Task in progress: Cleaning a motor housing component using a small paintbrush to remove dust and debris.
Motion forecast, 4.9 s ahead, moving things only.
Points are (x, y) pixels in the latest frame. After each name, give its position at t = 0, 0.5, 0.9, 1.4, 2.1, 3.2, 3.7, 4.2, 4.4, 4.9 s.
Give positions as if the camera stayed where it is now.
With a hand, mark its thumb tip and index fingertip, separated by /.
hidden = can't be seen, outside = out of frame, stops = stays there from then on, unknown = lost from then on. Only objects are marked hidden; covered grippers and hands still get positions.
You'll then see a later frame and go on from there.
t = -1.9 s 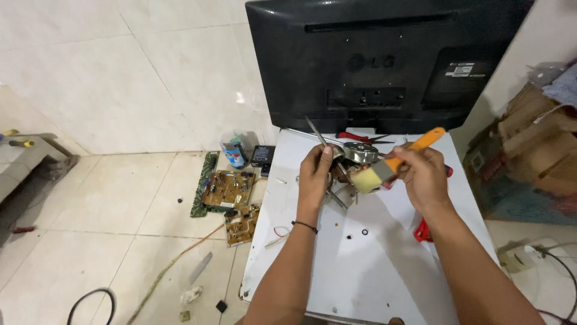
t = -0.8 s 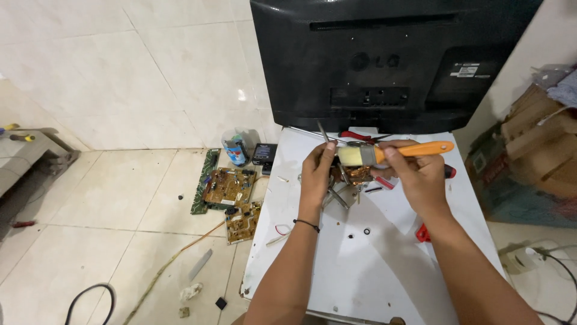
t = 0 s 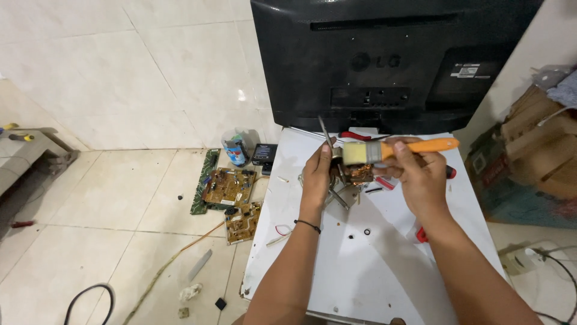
orange-handled paintbrush: (399, 149) (402, 147) (404, 144) (397, 157) (395, 162) (393, 162) (400, 162) (381, 164) (397, 159) (420, 154)
motor rotor with metal shaft: (333, 153) (338, 155) (343, 161) (342, 169) (342, 172) (341, 173) (343, 172) (350, 177) (347, 176) (343, 174)
left hand: (328, 144)/(333, 139) (332, 150)/(342, 138) (338, 157)/(348, 142) (332, 157)/(347, 144) (330, 152)/(345, 143) (328, 150)/(344, 142) (328, 150)/(341, 141) (340, 153)/(352, 144) (337, 150)/(350, 146) (335, 150)/(348, 153)
right hand: (397, 146)/(391, 141) (403, 141)/(399, 137) (401, 141)/(398, 139) (395, 147)/(394, 150) (395, 147)/(393, 154) (394, 149)/(394, 151) (381, 158)/(385, 156) (358, 193)/(359, 175) (370, 181)/(370, 160) (391, 159)/(392, 143)

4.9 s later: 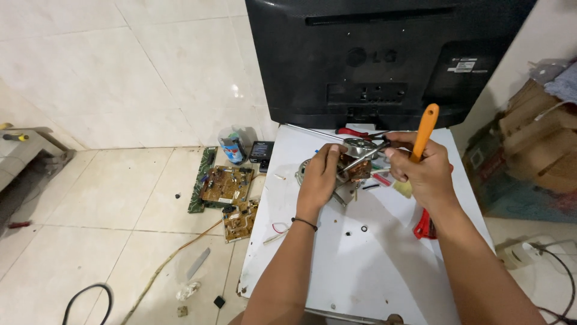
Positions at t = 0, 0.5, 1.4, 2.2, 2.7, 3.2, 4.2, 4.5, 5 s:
orange-handled paintbrush: (418, 151) (421, 150) (398, 158) (419, 150) (423, 146) (416, 145) (413, 151) (418, 146) (408, 150)
motor rotor with metal shaft: (342, 171) (338, 165) (336, 166) (332, 167) stops
left hand: (333, 146)/(347, 150) (355, 161)/(351, 157) (362, 164)/(359, 156) (349, 161)/(350, 156) (345, 162)/(351, 156) (345, 162)/(348, 156) (343, 163)/(348, 156) (343, 163)/(348, 154) (348, 163)/(351, 152)
right hand: (389, 156)/(391, 140) (399, 142)/(396, 129) (375, 159)/(368, 155) (396, 142)/(392, 142) (405, 137)/(395, 134) (409, 134)/(400, 135) (394, 143)/(389, 149) (402, 136)/(397, 141) (393, 140)/(385, 146)

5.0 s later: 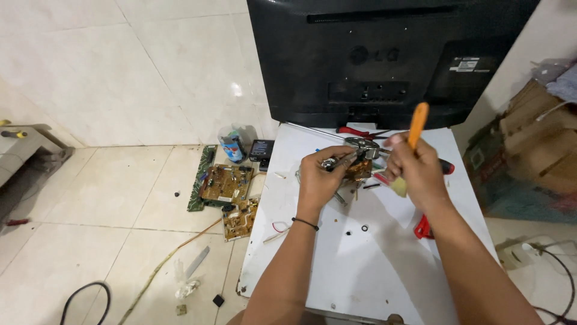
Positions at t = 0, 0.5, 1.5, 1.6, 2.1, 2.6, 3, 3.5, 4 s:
orange-handled paintbrush: (410, 149) (396, 155) (417, 151) (426, 149) (430, 148) (420, 152) (424, 147) (417, 150) (417, 149)
left hand: (349, 162)/(353, 150) (358, 167)/(360, 152) (354, 164)/(355, 152) (355, 166)/(355, 155) (355, 168)/(360, 159) (350, 168)/(358, 159) stops
right hand: (396, 138)/(387, 145) (372, 159)/(371, 159) (405, 138)/(392, 157) (416, 137)/(397, 152) (413, 134)/(393, 136) (408, 139)/(393, 159) (410, 136)/(395, 144) (406, 143)/(393, 158) (409, 141)/(392, 160)

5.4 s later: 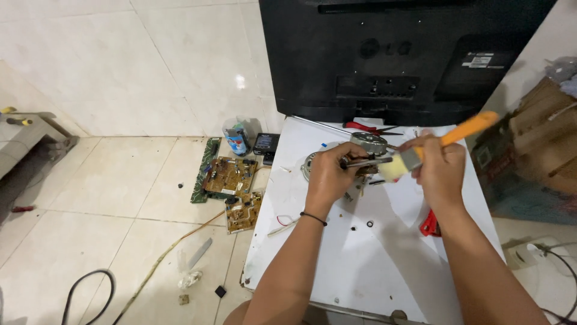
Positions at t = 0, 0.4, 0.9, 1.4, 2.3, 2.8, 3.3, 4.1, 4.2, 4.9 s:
orange-handled paintbrush: (436, 144) (418, 143) (408, 150) (423, 149) (425, 149) (433, 144) (423, 142) (411, 151) (430, 150) (416, 156)
motor rotor with metal shaft: (347, 162) (347, 162) (340, 158) (331, 153) (333, 154) (335, 155) (339, 156) (336, 157) (330, 155) (331, 153)
left hand: (357, 163)/(364, 154) (367, 163)/(367, 152) (363, 158)/(363, 150) (355, 150)/(351, 147) (357, 151)/(354, 149) (362, 153)/(356, 151) (360, 156)/(360, 148) (357, 152)/(357, 138) (350, 146)/(350, 135) (346, 147)/(348, 144)
right hand: (426, 136)/(405, 149) (398, 137)/(395, 115) (381, 146)/(380, 135) (403, 142)/(392, 137) (404, 141)/(395, 157) (416, 137)/(404, 150) (400, 135)/(402, 116) (394, 138)/(384, 130) (418, 134)/(412, 116) (396, 154)/(386, 152)

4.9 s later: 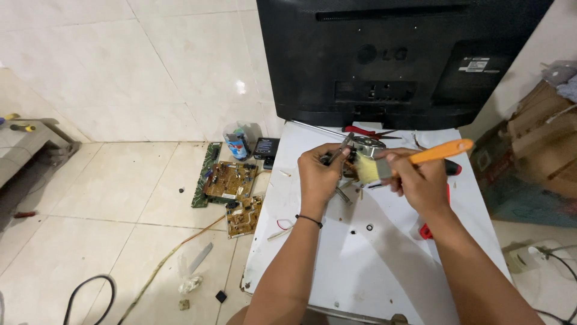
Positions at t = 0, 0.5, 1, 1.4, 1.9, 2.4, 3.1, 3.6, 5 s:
orange-handled paintbrush: (413, 160) (429, 153) (426, 150) (432, 147) (429, 148) (418, 154) (422, 151) (431, 147) (419, 163)
left hand: (344, 152)/(346, 148) (349, 153)/(351, 149) (349, 155)/(352, 151) (351, 156)/(352, 150) (352, 162)/(356, 152) (352, 163)/(358, 153) (352, 162)/(358, 153) (350, 163)/(357, 152) (356, 155)/(350, 146)
right hand: (393, 158)/(383, 157) (405, 144)/(394, 153) (405, 139)/(392, 128) (414, 135)/(402, 155) (410, 138)/(398, 129) (399, 149)/(392, 166) (404, 149)/(391, 157) (413, 137)/(394, 145) (401, 147)/(394, 140)

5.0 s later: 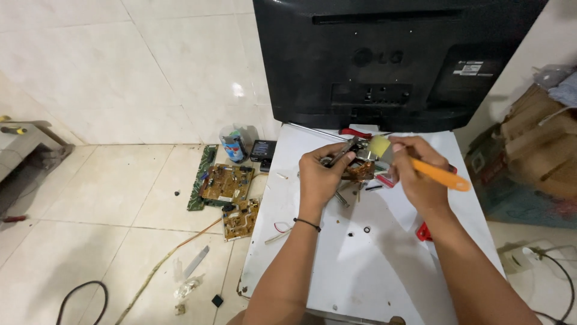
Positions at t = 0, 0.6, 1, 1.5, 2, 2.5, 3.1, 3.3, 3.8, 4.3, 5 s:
orange-handled paintbrush: (416, 164) (413, 163) (431, 155) (430, 154) (426, 155) (423, 156) (396, 180) (390, 183) (403, 167) (410, 164) (405, 168)
motor rotor with metal shaft: (329, 161) (333, 163) (334, 164) (339, 165) (338, 166) (339, 165) (319, 154) (320, 150) (342, 160) (355, 157) (353, 165)
left hand: (353, 156)/(347, 147) (352, 161)/(352, 150) (356, 162)/(355, 151) (359, 164)/(360, 152) (354, 165)/(362, 154) (355, 166)/(359, 147) (337, 150)/(327, 128) (325, 146)/(320, 129) (341, 136)/(350, 133) (346, 144)/(365, 135) (344, 151)/(351, 131)
right hand: (397, 148)/(390, 141) (390, 150)/(380, 145) (410, 135)/(395, 134) (407, 138)/(394, 138) (401, 144)/(391, 145) (400, 140)/(395, 138) (372, 189)/(368, 171) (368, 192)/(366, 175) (381, 152)/(382, 159) (384, 153)/(386, 159) (383, 157)/(385, 163)

